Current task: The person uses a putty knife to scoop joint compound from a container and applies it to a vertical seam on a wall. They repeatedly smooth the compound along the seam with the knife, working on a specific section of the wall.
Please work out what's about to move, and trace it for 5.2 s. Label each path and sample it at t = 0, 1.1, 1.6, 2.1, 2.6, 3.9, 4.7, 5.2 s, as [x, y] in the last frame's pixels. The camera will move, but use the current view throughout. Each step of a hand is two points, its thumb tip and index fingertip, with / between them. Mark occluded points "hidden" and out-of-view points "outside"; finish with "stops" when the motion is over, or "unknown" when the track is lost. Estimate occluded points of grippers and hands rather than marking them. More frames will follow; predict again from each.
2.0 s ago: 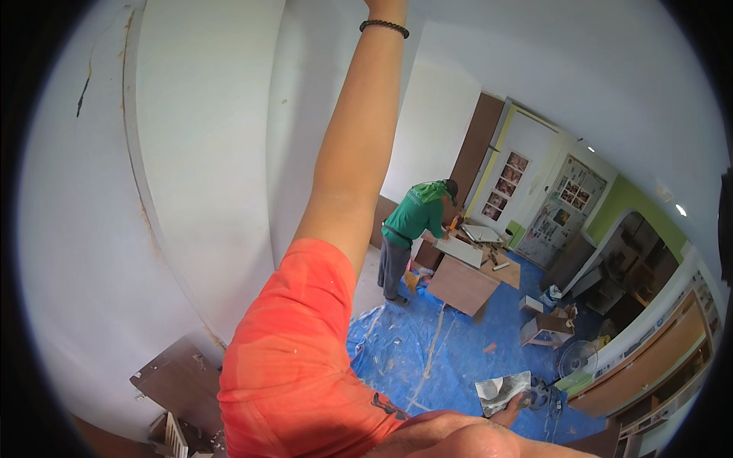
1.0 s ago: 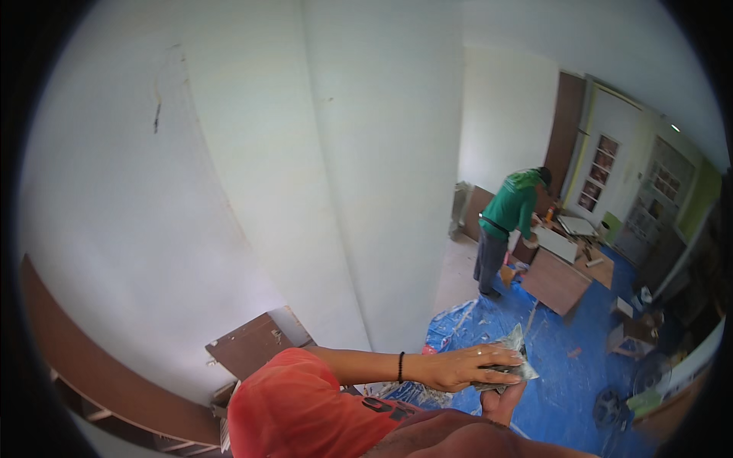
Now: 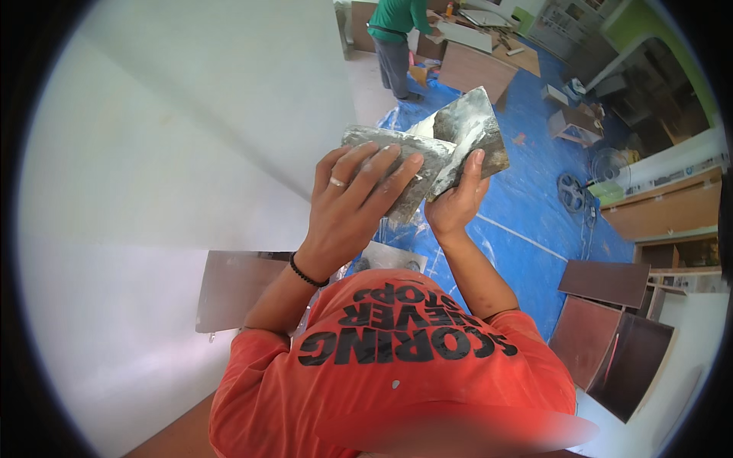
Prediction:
wide metal scraper blade with compound: [465, 135] [545, 166] [554, 168] [550, 178] [550, 175] [547, 178] stops
right hand: [482, 153]/[466, 127] [572, 188]/[567, 164] [578, 197]/[580, 173] [575, 199]/[576, 183] [576, 196]/[574, 178] [575, 200]/[572, 185] stops

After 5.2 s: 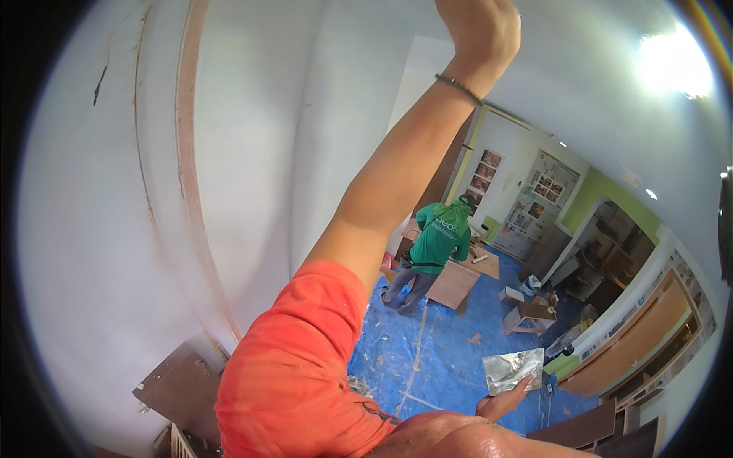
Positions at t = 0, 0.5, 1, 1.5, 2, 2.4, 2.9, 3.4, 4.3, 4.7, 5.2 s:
small metal putty scraper blade: hidden hidden hidden hidden hidden hidden [509, 216] [417, 360] [420, 356] [415, 334] [443, 365]
wide metal scraper blade with compound: [513, 372] [512, 368] [511, 368] [509, 367] [506, 368] [508, 372] [491, 369] [453, 367] [477, 340] [447, 351] [453, 350]
left hand: outside outside outside outside outside outside [489, 247]/[513, 218] [385, 371]/[416, 364] [411, 352]/[411, 341] [408, 327]/[409, 320] [422, 375]/[454, 371]
right hand: [532, 377]/[528, 370] [532, 373]/[527, 366] [532, 374]/[527, 368] [530, 371]/[524, 363] [527, 372]/[521, 364] [528, 376]/[522, 369] [509, 370]/[498, 360] [467, 361]/[456, 351] [499, 345]/[492, 331] [454, 346]/[440, 342] [461, 351]/[447, 343]

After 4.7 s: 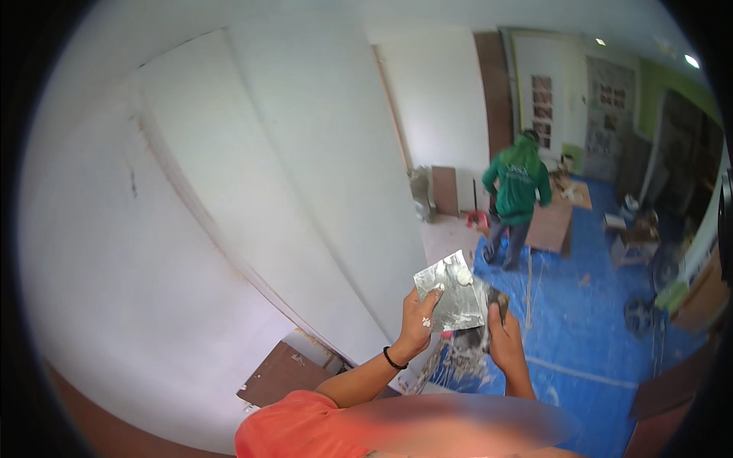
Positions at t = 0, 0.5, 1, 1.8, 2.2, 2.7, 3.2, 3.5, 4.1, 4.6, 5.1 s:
small metal putty scraper blade: [450, 293] [479, 327] [432, 322] [440, 323] [429, 321] [483, 308] [459, 153] hidden hidden hidden hidden
wide metal scraper blade with compound: [494, 309] [508, 306] [530, 303] [525, 296] [527, 301] [544, 289] [634, 262] [633, 282] [642, 297] [638, 297] [636, 294]
left hand: [438, 287]/[445, 279] [459, 338]/[490, 333] [426, 317]/[431, 308] [435, 326]/[437, 319] [427, 327]/[428, 322] [465, 314]/[493, 297] [452, 169]/[460, 164] outside outside outside outside
right hand: [497, 302]/[489, 299] [516, 307]/[501, 299] [550, 304]/[540, 292] [547, 300]/[540, 286] [549, 305]/[541, 291] [559, 296]/[552, 275] [642, 278]/[644, 265] [649, 287]/[652, 285] [657, 304]/[660, 300] [654, 299]/[655, 299] [654, 297]/[654, 297]

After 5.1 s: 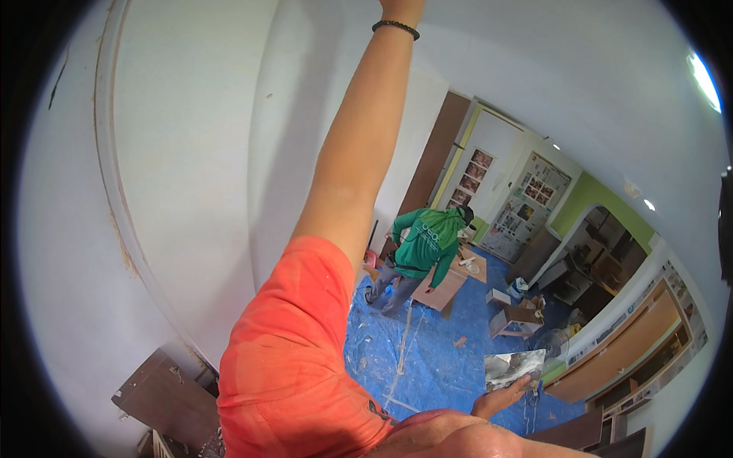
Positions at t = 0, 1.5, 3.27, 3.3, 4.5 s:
wide metal scraper blade with compound: [514, 371] [510, 373] [482, 334] [488, 332] [554, 314]
right hand: [532, 376]/[530, 373] [529, 378]/[526, 371] [503, 339]/[493, 324] [509, 339]/[500, 324] [574, 324]/[560, 315]

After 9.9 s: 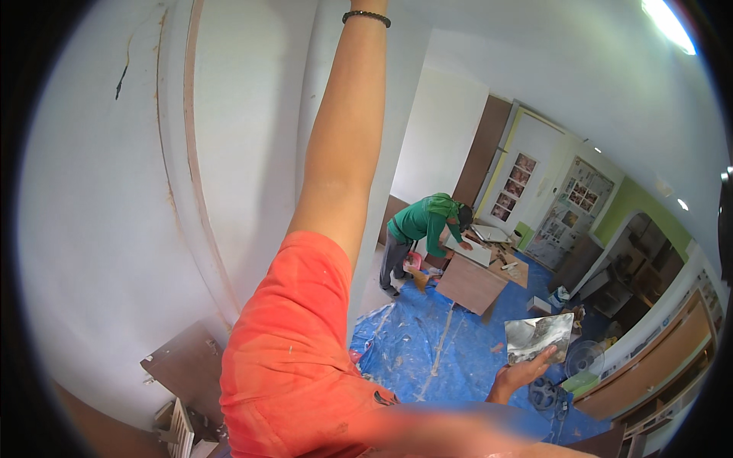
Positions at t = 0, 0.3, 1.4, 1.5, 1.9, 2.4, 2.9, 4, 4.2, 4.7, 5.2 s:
small metal putty scraper blade: hidden hidden hidden hidden hidden [519, 66] [462, 351] [486, 391] [482, 391] [306, 346] [389, 321]
wide metal scraper blade with compound: [538, 339] [536, 338] [538, 356] [538, 356] [537, 353] [528, 356] [494, 364] [491, 395] [498, 414] outside outside
left hand: outside outside outside outside outside [527, 104]/[537, 81] [440, 364]/[471, 361] [462, 388]/[487, 387] [459, 389]/[480, 399] [311, 353]/[306, 345] [389, 318]/[391, 315]
right hand: [555, 348]/[553, 342] [554, 348]/[552, 342] [554, 361]/[553, 360] [554, 363]/[554, 359] [553, 359]/[552, 357] [546, 363]/[540, 355] [510, 364]/[502, 352] [507, 400]/[496, 390] [517, 418]/[508, 410] outside outside

